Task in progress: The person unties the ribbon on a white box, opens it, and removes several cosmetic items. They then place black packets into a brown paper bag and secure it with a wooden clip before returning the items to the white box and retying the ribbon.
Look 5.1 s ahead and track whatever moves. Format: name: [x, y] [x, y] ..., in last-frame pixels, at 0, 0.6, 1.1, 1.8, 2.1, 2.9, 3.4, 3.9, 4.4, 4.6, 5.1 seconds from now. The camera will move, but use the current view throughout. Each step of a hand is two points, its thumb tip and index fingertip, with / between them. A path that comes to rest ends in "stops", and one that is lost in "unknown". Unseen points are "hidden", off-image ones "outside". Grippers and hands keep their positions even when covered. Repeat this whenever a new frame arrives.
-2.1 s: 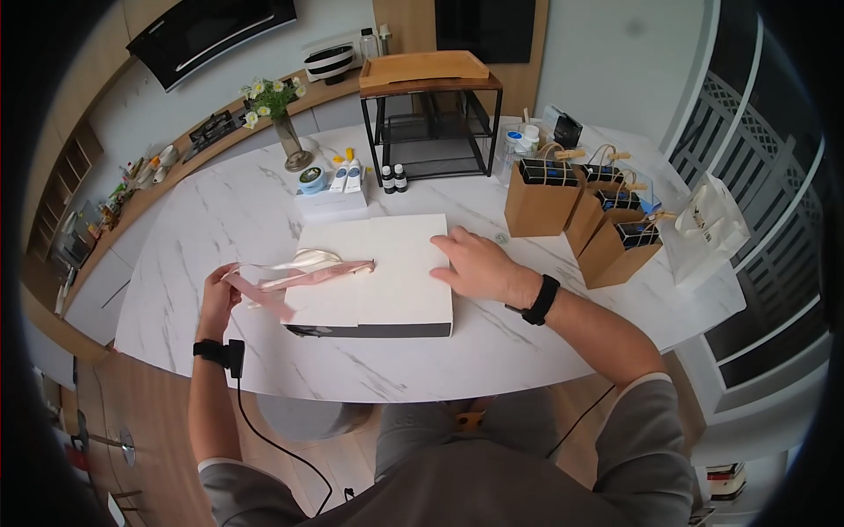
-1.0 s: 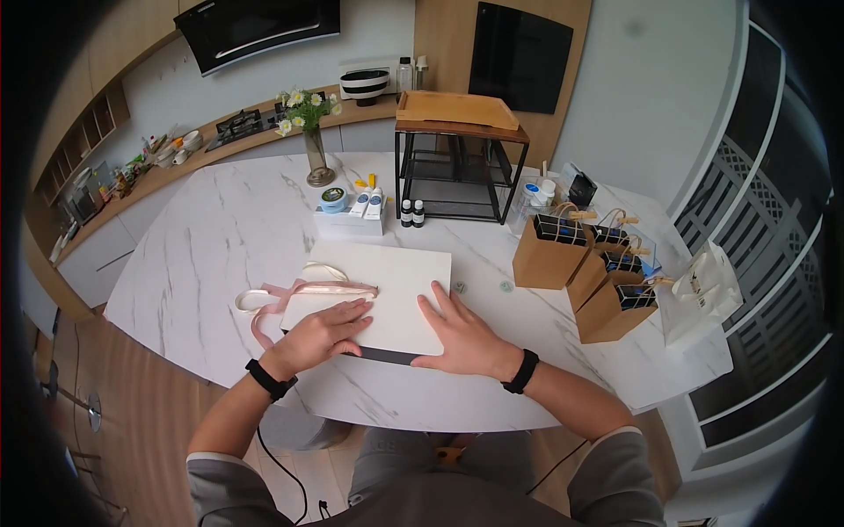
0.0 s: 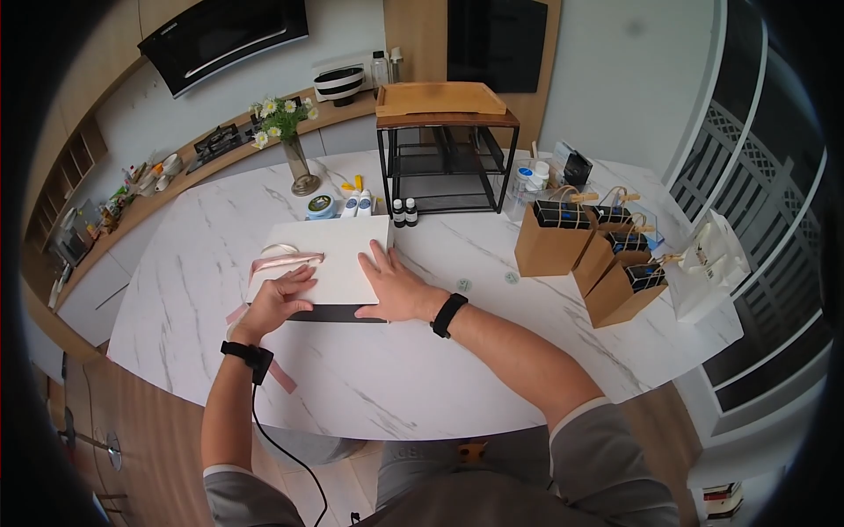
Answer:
brown paper bag: [551, 242] [551, 242] [551, 242] [551, 242] [551, 242] [551, 242] [551, 242] [551, 244] [494, 302] [490, 311] [485, 313]
wooden clip: [583, 198] [583, 198] [583, 198] [583, 198] [583, 198] [583, 198] [583, 198] hidden hidden hidden [515, 266]
black MEN box: [562, 219] [562, 219] [562, 219] [562, 219] [562, 219] [562, 219] [562, 219] [562, 219] [497, 279] [493, 289] [491, 289]
black MEN box: [559, 208] [559, 208] [559, 208] [559, 208] [559, 208] [559, 208] [559, 208] [559, 208] [495, 263] [489, 272] [488, 272]
left hand: [314, 313]/[315, 281] [316, 304]/[317, 275] [312, 294]/[313, 266] [306, 287]/[309, 267] [305, 266]/[308, 259] [457, 307]/[460, 309] [462, 320]/[453, 318] [466, 316]/[458, 310] [477, 324]/[450, 245] [476, 329]/[451, 249] [473, 324]/[459, 256]
right hand: [361, 315]/[365, 254] [363, 308]/[366, 247] [358, 299]/[361, 241] [398, 306]/[408, 246] [487, 270]/[493, 257] [510, 309]/[520, 314] [528, 281]/[533, 280] [572, 200]/[561, 195] [511, 243]/[506, 243] [505, 258]/[498, 247] [527, 269]/[538, 274]

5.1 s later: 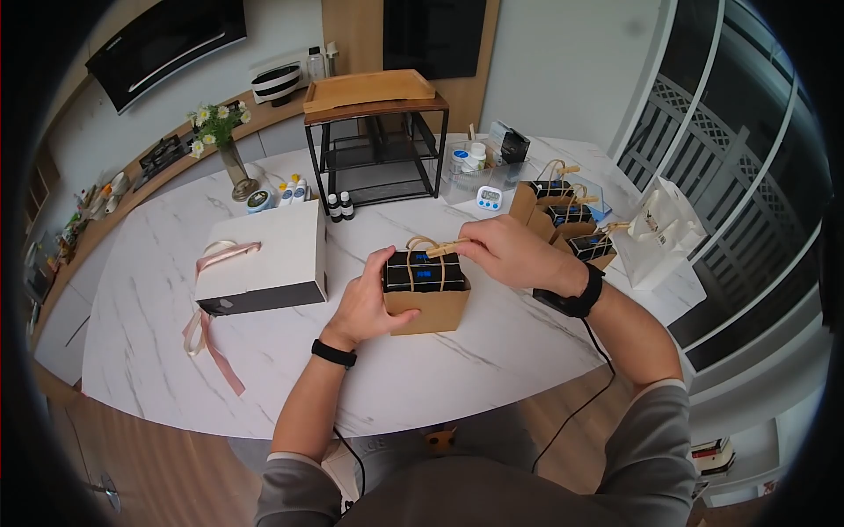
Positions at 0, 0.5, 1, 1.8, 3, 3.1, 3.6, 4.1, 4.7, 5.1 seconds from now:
brown paper bag: [427, 299] [427, 298] [424, 297] [425, 298] [425, 307] [426, 304] [416, 274] [419, 273] [390, 238] [399, 249]
wooden clip: [443, 249] [451, 244] [456, 269] hidden hidden hidden [499, 247] stops
black MEN box: [425, 277] [425, 277] [425, 277] [425, 277] [419, 275] [424, 267] [477, 193] [463, 228] stops
black MEN box: [421, 260] [421, 260] [421, 260] [421, 260] [416, 255] [421, 243] [491, 161] [466, 199] [476, 198] [476, 198]
left hand: [413, 312]/[390, 245] [412, 312]/[387, 246] [414, 309]/[387, 246] [409, 307]/[391, 242] [417, 317]/[380, 240] [417, 316]/[379, 238] [403, 293]/[364, 228] [408, 305]/[374, 237] [389, 269]/[379, 242] [384, 269]/[377, 248]
right hand: [457, 250]/[471, 255] [464, 246]/[476, 248] [470, 287]/[493, 286] [474, 243]/[479, 239] [435, 295]/[431, 252] [438, 285]/[433, 237] [488, 192]/[509, 156] [464, 233]/[483, 194] [433, 271]/[442, 249] [432, 284]/[441, 269]

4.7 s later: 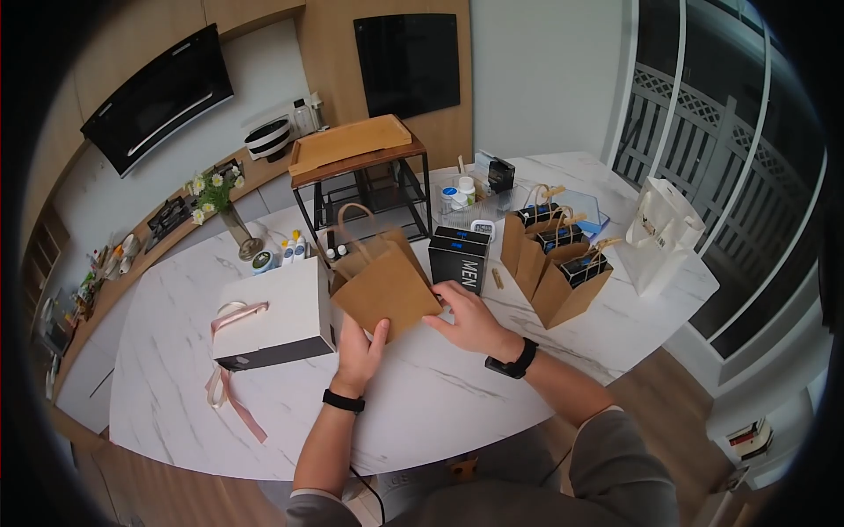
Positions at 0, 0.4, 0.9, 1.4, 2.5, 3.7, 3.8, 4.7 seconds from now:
brown paper bag: [385, 287] [396, 295] [402, 311] [403, 314] [400, 321] [305, 426] [295, 443] [289, 414]
left hand: [385, 319]/[372, 295] [381, 319]/[373, 299] [393, 329]/[364, 290] [393, 329]/[362, 291] [378, 323]/[366, 302] [271, 432]/[278, 425] [273, 449]/[274, 440] [381, 341]/[385, 310]
right hand: [426, 317]/[433, 294] [428, 328]/[435, 312] [434, 325]/[437, 314] [436, 328]/[439, 319] [440, 334]/[430, 317] [436, 334]/[427, 309] [432, 336]/[426, 313] [471, 291]/[486, 251]

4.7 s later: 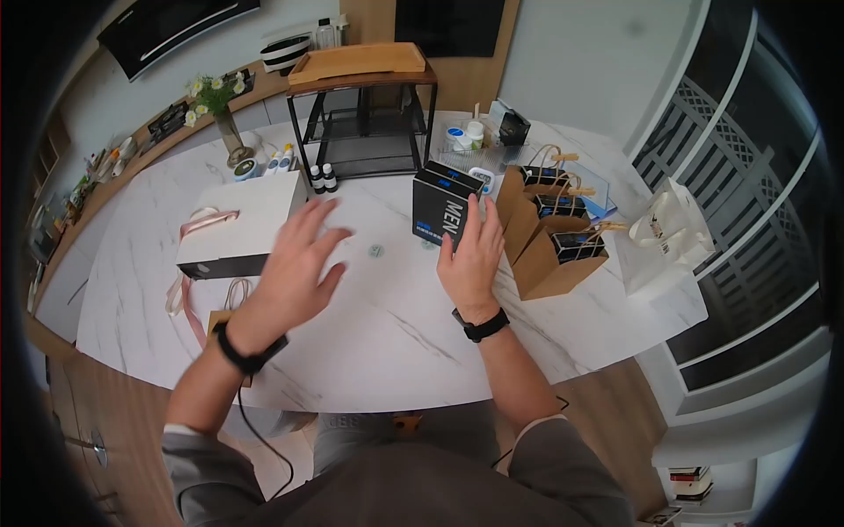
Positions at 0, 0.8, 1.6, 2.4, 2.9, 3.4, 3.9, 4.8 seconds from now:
black MEN box: [440, 212] [442, 212] [403, 249] [371, 212] [342, 208] [346, 200] [355, 203] [351, 195]
black MEN box: [454, 180] [452, 183] [411, 217] [432, 243] [417, 258] stops
left hand: [335, 268]/[345, 234] [420, 204]/[428, 155] [414, 261]/[399, 190] [399, 247]/[388, 169] [375, 228]/[380, 168] [380, 226]/[375, 158] [391, 230]/[388, 166] [376, 221]/[385, 152]
right hand: [449, 237]/[475, 197] [447, 240]/[484, 197] [431, 246]/[440, 220] [448, 238]/[455, 249] [386, 207]/[396, 202] [389, 205]/[400, 201] [397, 205]/[407, 200] [402, 194]/[412, 199]

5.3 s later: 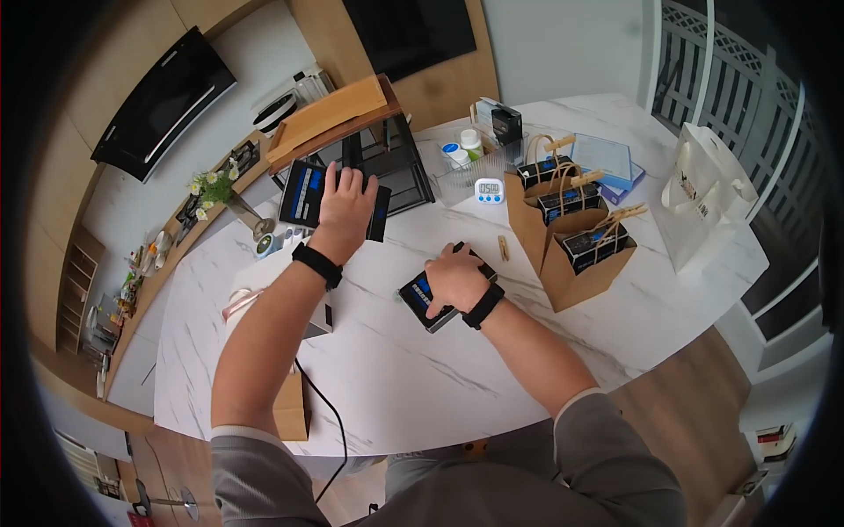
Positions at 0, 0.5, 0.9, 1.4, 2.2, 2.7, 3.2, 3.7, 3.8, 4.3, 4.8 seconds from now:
black MEN box: [330, 200] [317, 176] [312, 178] [300, 172] [286, 216] [275, 282] [268, 288] stops
black MEN box: [442, 289] [442, 289] [442, 289] [442, 289] [442, 289] [442, 289] [442, 289] [442, 289] [442, 289] [442, 289] [418, 302]
bunch of black packets: hidden [406, 241] [406, 241] [406, 241] [406, 241] [406, 241] [406, 241] [407, 241] [403, 242] [393, 241] [367, 276]
left hand: [357, 209]/[370, 177] [337, 193]/[359, 154] [339, 205]/[360, 163] [320, 188]/[355, 147] [309, 261]/[278, 175] [291, 243]/[265, 261] [325, 252]/[312, 225] [391, 289]/[391, 239] [397, 283]/[386, 242] [411, 261]/[380, 232] [414, 350]/[378, 291]
right hand: [435, 317]/[441, 271] [436, 320]/[439, 268] [435, 321]/[437, 268] [434, 317]/[438, 267] [433, 321]/[438, 268] [430, 324]/[434, 274] [394, 273]/[396, 217] [421, 261]/[440, 249] [417, 264]/[439, 263] [430, 257]/[447, 255] [427, 267]/[429, 265]

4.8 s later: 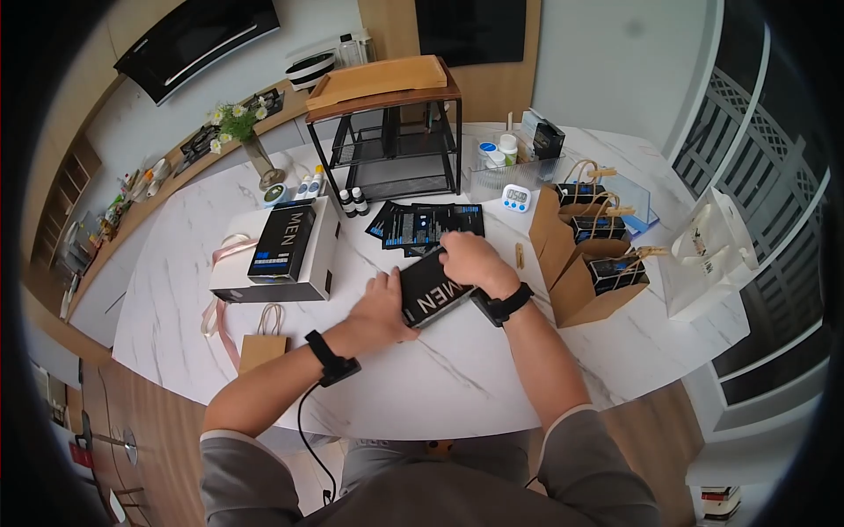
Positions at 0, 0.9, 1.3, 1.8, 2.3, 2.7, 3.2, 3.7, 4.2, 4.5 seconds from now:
black MEN box: [426, 289] [383, 237] [401, 217] [429, 203] [383, 172] [385, 168] [371, 171] [320, 148] [283, 232] [283, 232]
left hand: [416, 336]/[391, 268] [361, 273]/[355, 204] [352, 246]/[374, 173] [387, 223]/[389, 170] [340, 189]/[355, 142] [331, 156]/[393, 120] [321, 169]/[376, 128] [305, 194]/[288, 148] [312, 222]/[280, 184] [420, 259]/[429, 227]
right hand: [447, 256]/[447, 255] [425, 224]/[430, 223] [446, 200]/[448, 214] [477, 188]/[458, 200] [487, 189]/[478, 191] [449, 257]/[455, 237] [453, 259]/[456, 245] [455, 262]/[456, 251] [448, 252]/[460, 233] [433, 272]/[433, 243]

